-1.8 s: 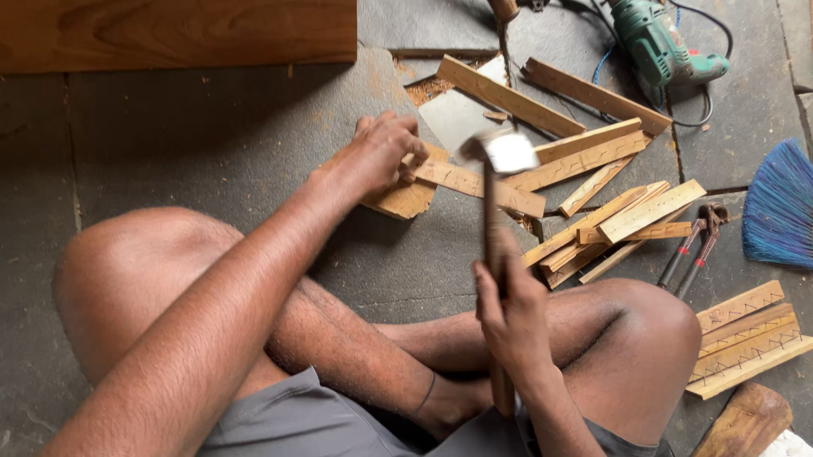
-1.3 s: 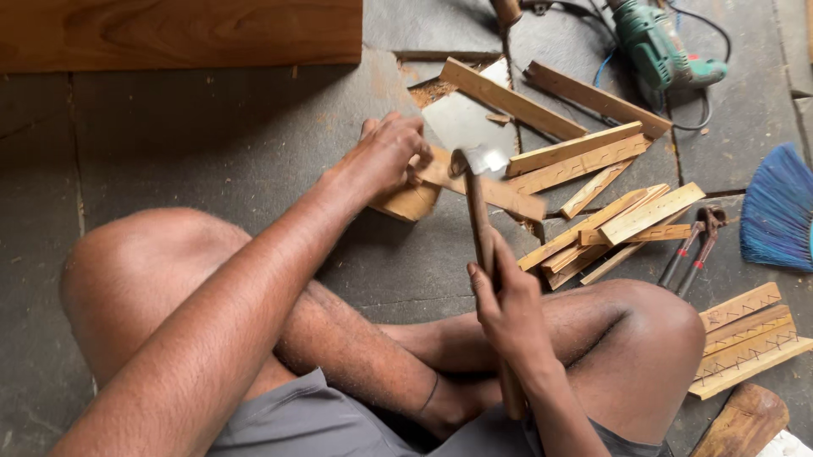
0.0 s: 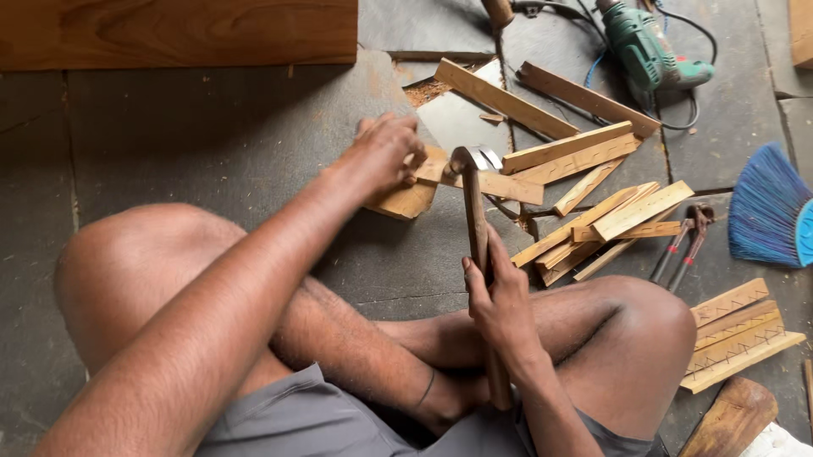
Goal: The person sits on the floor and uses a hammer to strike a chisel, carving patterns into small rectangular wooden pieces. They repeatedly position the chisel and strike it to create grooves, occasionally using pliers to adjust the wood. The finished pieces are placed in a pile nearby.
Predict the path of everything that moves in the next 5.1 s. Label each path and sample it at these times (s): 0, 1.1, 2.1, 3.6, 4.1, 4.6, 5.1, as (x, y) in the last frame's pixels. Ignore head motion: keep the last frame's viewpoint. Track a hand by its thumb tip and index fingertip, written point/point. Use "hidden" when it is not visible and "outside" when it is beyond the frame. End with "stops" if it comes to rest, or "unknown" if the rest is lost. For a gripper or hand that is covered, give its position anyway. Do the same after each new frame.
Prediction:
claw hammer with wooden handle: (481, 254) (492, 307) (448, 326) (444, 316) (538, 298) (484, 240) (474, 238)
thin notched wooden strip: (476, 179) (499, 72) (491, 31) (444, 177) (460, 165) (452, 164) (453, 166)
squarish wooden block: (403, 188) (403, 188) (376, 201) (372, 195) stops
left hand: (415, 179)/(417, 169) (413, 107)/(421, 83) (414, 81)/(411, 52) (375, 183)/(391, 157) (391, 193)/(390, 162) stops
right hand: (467, 253)/(487, 210) (478, 304)/(497, 266) (393, 246)/(414, 242) (414, 305)/(462, 243) (489, 314)/(488, 279) (467, 248)/(474, 219) (459, 247)/(469, 215)

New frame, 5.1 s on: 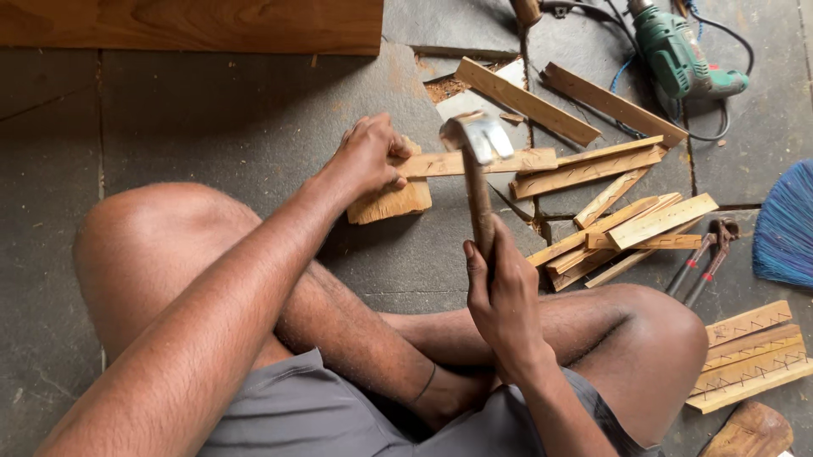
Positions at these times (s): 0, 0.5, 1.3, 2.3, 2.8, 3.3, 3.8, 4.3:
claw hammer with wooden handle: (484, 232) (480, 225) (473, 223) (480, 253) (542, 255) (509, 254) (482, 245) (476, 256)
thin notched wooden strip: (470, 163) (471, 156) (474, 153) (472, 167) (494, 178) (493, 175) (488, 174) (484, 173)
left hand: (409, 187)/(404, 156) (407, 185)/(402, 155) (407, 177)/(404, 149) (406, 183)/(405, 156) (434, 203)/(434, 169) (419, 192)/(412, 172) stops
right hand: (470, 242)/(482, 211) (469, 245)/(480, 215) (460, 238)/(471, 208) (463, 253)/(475, 224) (524, 254)/(523, 262) (491, 264)/(492, 245) (465, 263)/(478, 228) (468, 259)/(472, 233)

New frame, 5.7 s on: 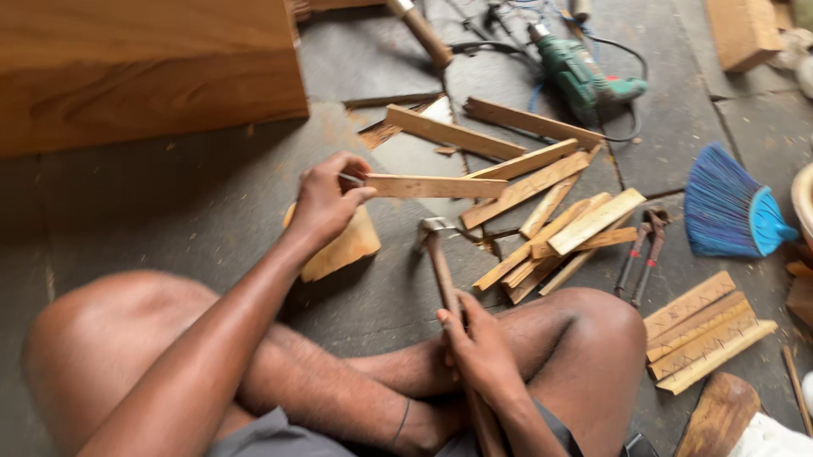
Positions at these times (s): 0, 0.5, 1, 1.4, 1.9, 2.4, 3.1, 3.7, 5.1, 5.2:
claw hammer with wooden handle: (456, 324) (419, 322) (419, 322) (419, 322) (419, 322) (419, 322) (419, 324) (441, 299) (446, 268) (447, 263)
thin notched wooden strip: (429, 187) (674, 262) (769, 350) (715, 324) stops
thin notched wooden strip: (533, 123) (533, 123) (533, 123) (533, 123) (535, 106) (437, 159) (328, 221) (316, 215) (320, 223) (318, 224)
left hand: (371, 191)/(368, 172) (498, 292)/(500, 265) (394, 182)/(386, 161) (380, 154)/(375, 138) (375, 133)/(368, 119) (358, 140)/(348, 119) (238, 250)/(268, 228) (253, 266)/(244, 250) (247, 268)/(239, 263) (244, 271)/(238, 263)
right hand: (438, 315)/(443, 293) (590, 255)/(599, 224) (729, 342)/(733, 347) (614, 170)/(621, 144) (533, 109)/(533, 110) (413, 167)/(407, 157) (402, 320)/(411, 281) (426, 304)/(423, 265) (431, 268)/(423, 261) (430, 267)/(426, 266)

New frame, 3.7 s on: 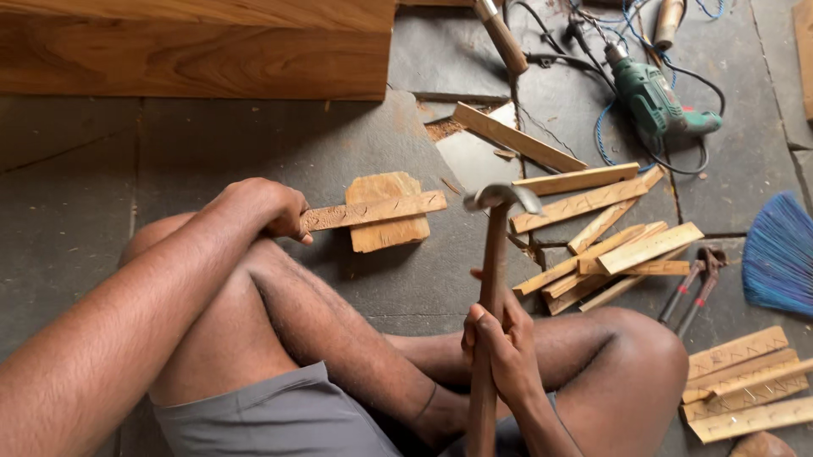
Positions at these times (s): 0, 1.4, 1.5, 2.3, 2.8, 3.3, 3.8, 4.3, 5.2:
claw hammer with wooden handle: (490, 305) (499, 276) (500, 271) (515, 258) (516, 255) (496, 273) (478, 290) (489, 283) (473, 285)
thin notched wooden strip: (371, 211) (372, 219) (370, 219) (374, 218) (374, 217) (377, 218) (379, 219) (401, 214) (400, 221)
left hand: (309, 249)/(301, 233) (302, 251)/(293, 245) (299, 253)/(292, 245) (300, 252)/(296, 239) (303, 251)/(298, 238) (307, 253)/(299, 237) (313, 256)/(304, 239) (342, 249)/(330, 235) (341, 252)/(325, 245)
right hand: (476, 308)/(475, 270) (485, 274)/(476, 267) (483, 273)/(477, 272) (496, 259)/(497, 254) (496, 261)/(495, 251) (489, 272)/(492, 263) (464, 292)/(471, 278) (474, 290)/(477, 266) (461, 285)/(467, 263)

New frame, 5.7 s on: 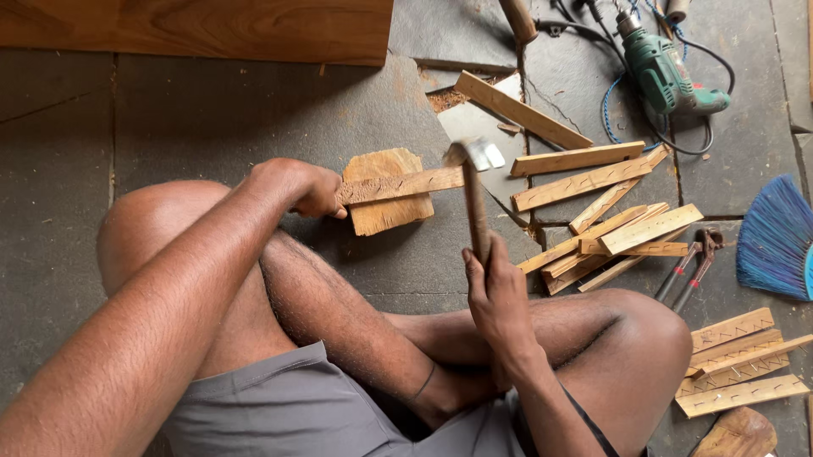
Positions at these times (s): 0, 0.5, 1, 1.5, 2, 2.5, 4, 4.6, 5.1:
claw hammer with wooden handle: (481, 250) (480, 249) (498, 260) (488, 250) (488, 248) (495, 241) (506, 263) (485, 272) (488, 262)
thin notched wooden strip: (406, 184) (406, 186) (420, 179) (428, 185) (432, 185) (434, 187) (458, 191) (459, 198) (462, 191)
left hand: (343, 222)/(330, 209) (344, 221)/(328, 209) (363, 206)/(360, 177) (366, 211)/(376, 175) (363, 209)/(364, 189) (365, 210)/(364, 191) (390, 217)/(391, 191) (389, 217)/(385, 201) (391, 211)/(381, 192)
right hand: (473, 259)/(478, 244) (468, 258)/(477, 234) (479, 256)/(487, 250) (476, 263)/(486, 236) (473, 259)/(479, 239) (481, 258)/(488, 237) (489, 266)/(497, 249) (470, 275)/(480, 251) (475, 274)/(484, 251)

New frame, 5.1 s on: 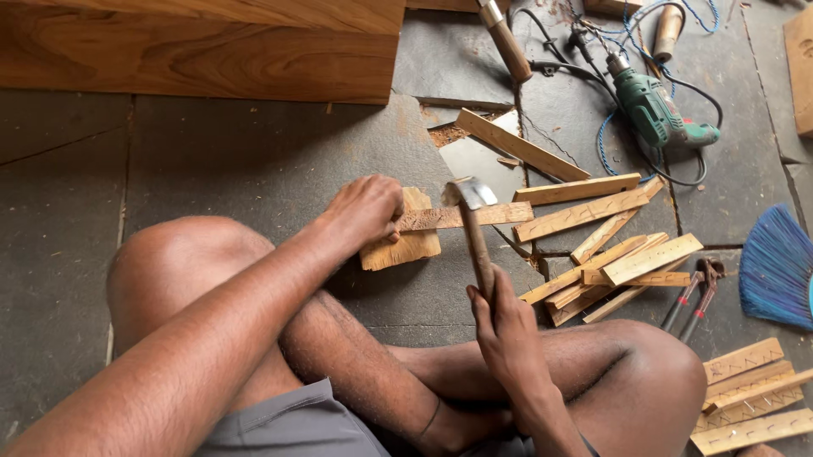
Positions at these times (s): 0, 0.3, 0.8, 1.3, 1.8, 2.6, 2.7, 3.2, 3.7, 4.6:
claw hammer with wooden handle: (486, 282) (480, 291) (475, 295) (475, 293) (475, 290) (509, 290) (509, 290) (492, 302) (487, 284) (482, 285)
thin notched wooden strip: (460, 216) (456, 217) (458, 216) (456, 217) (456, 216) (482, 231) (482, 227) (481, 224) (483, 220) (481, 211)
left hand: (393, 235)/(383, 217) (393, 242)/(384, 220) (393, 239)/(385, 219) (394, 241)/(386, 215) (395, 243)/(385, 219) (420, 243)/(417, 223) (419, 245)/(414, 228) (419, 242)/(412, 222) (423, 239)/(417, 218) (423, 232)/(411, 211)
right hand: (474, 294)/(482, 272) (472, 298)/(477, 283) (465, 301)/(474, 274) (465, 300)/(475, 269) (466, 299)/(475, 271) (490, 296)/(495, 279) (492, 306)/(497, 279) (478, 320)/(490, 282) (476, 309)/(486, 271) (472, 298)/(483, 266)

